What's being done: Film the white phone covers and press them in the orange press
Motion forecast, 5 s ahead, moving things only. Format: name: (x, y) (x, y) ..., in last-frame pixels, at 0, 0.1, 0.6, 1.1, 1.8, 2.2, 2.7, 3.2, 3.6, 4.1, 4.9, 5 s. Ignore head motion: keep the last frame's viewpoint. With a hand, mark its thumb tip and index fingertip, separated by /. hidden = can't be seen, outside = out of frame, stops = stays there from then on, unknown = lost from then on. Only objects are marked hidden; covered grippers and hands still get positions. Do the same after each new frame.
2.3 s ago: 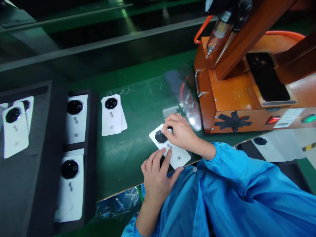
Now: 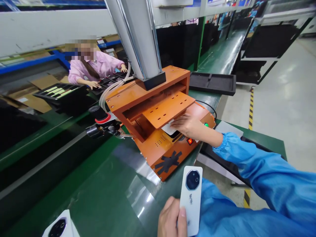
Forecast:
white phone cover: (171, 128) (171, 127) (177, 132) stops
white phone cover: (192, 191) (193, 197) (194, 178) (185, 173) (222, 145) (220, 145) (218, 143) stops
white phone cover: (59, 229) (59, 229) (59, 229) (59, 229) (59, 229) (59, 229) (59, 229) (59, 229) (59, 229) (59, 229) outside (125, 236)
clear protective film: hidden hidden hidden hidden hidden hidden hidden (132, 192) (137, 203) (148, 216) (144, 219) (131, 212)
right hand: (176, 129)/(169, 130) (176, 129)/(170, 130) (195, 129)/(190, 121) (215, 135)/(208, 128) (222, 145)/(223, 145) (224, 145)/(223, 141) (196, 185)/(192, 185) (139, 204)/(134, 200) (143, 207)/(143, 205) (157, 212)/(154, 215) (149, 210)/(148, 214) (136, 212)/(137, 216)

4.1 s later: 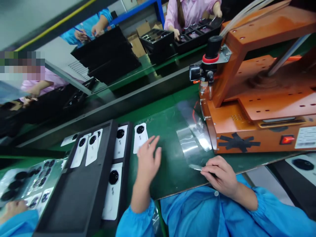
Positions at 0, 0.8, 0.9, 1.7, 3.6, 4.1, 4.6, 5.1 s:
white phone cover: (140, 137) (171, 165) (175, 163) (175, 164) (234, 167) outside outside outside
clear protective film: (197, 167) (195, 166) (186, 154) (169, 154) hidden hidden hidden hidden
left hand: (161, 151)/(158, 138) (182, 179)/(181, 173) (193, 183)/(191, 175) (187, 181)/(178, 168) (188, 160)/(195, 151) (255, 129)/(250, 134) (257, 133)/(250, 138) (264, 136)/(255, 141)
right hand: (204, 171)/(203, 171) (201, 164)/(200, 166) (189, 157)/(189, 160) (169, 151)/(171, 154) (259, 196)/(240, 188) outside outside outside

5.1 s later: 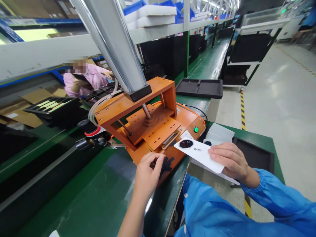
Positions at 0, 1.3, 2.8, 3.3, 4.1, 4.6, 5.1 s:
white phone cover: (169, 139) (166, 136) (178, 173) (203, 178) (212, 145) (208, 148) (208, 148)
white phone cover: (199, 153) (190, 139) (167, 138) stops
left hand: (163, 156)/(164, 160) (164, 129)/(165, 128) (170, 188)/(171, 191) (192, 195)/(198, 196) (175, 229)/(177, 216) outside (128, 217)/(123, 209)
right hand: (215, 161)/(211, 157) (207, 147)/(199, 146) (204, 136)/(196, 131) (210, 181)/(201, 171) (211, 143)/(213, 141) (157, 223)/(151, 222) (127, 208)/(121, 208)

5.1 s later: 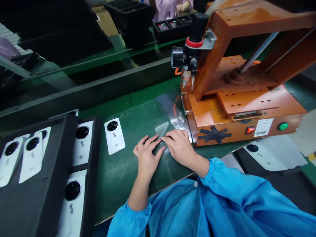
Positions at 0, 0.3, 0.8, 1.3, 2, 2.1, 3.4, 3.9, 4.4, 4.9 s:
white phone cover: (67, 114) (67, 114) (67, 114) (67, 114) (67, 114) (67, 114) hidden (86, 90) (159, 167) (157, 167)
clear protective film: (161, 130) (162, 129) (162, 136) (162, 132) (162, 133) (162, 136) hidden hidden (172, 146) (157, 138)
right hand: (167, 142)/(162, 139) (164, 145)/(161, 141) (164, 145)/(163, 143) (166, 145)/(164, 144) (170, 148)/(169, 147) (172, 150)/(171, 148) unknown

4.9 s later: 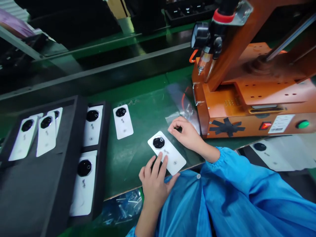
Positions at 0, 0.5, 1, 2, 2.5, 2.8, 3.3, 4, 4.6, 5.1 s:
white phone cover: (264, 107) (264, 107) (264, 107) (264, 107) (264, 107) (266, 99) (265, 99) (273, 101) outside (260, 181)
white phone cover: (167, 153) (164, 150) (165, 150) (166, 150) (297, 126) outside outside outside outside (265, 98)
clear protective film: (167, 126) (159, 140) (160, 140) hidden hidden hidden hidden hidden hidden hidden
left hand: (175, 173)/(169, 157) (178, 171)/(169, 154) (178, 171)/(169, 154) (176, 174)/(168, 158) (226, 128)/(225, 121) (263, 97)/(239, 96) (266, 97)/(240, 97) (289, 111)/(278, 93) (294, 132)/outside (226, 174)/(238, 182)
right hand: (169, 129)/(170, 132) (161, 138)/(162, 141) (162, 135)/(163, 138) (168, 158)/(163, 143) (296, 158)/(287, 147) outside outside outside outside (272, 101)/(257, 97)

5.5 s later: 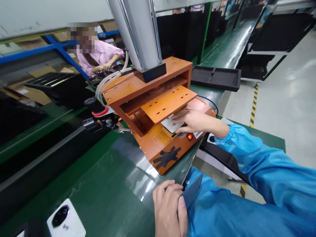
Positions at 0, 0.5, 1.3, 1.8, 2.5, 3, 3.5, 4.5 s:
white phone cover: (192, 191) (204, 186) (219, 180) (219, 141) (215, 143) stops
clear protective film: hidden hidden hidden hidden hidden (132, 191) (119, 186) (125, 201)
left hand: (177, 197)/(185, 196) (181, 181)/(182, 186) (230, 195)/(230, 184) (211, 206)/(214, 196) (154, 224)/(152, 209) (129, 189)/(125, 181) (122, 188)/(122, 187) (103, 229)/(88, 227)
right hand: (176, 132)/(171, 125) (214, 127)/(209, 120) (218, 171)/(217, 180) (219, 141)/(220, 140) (204, 156)/(201, 154) (138, 199)/(134, 199) (121, 187)/(120, 187) (129, 205)/(135, 206)

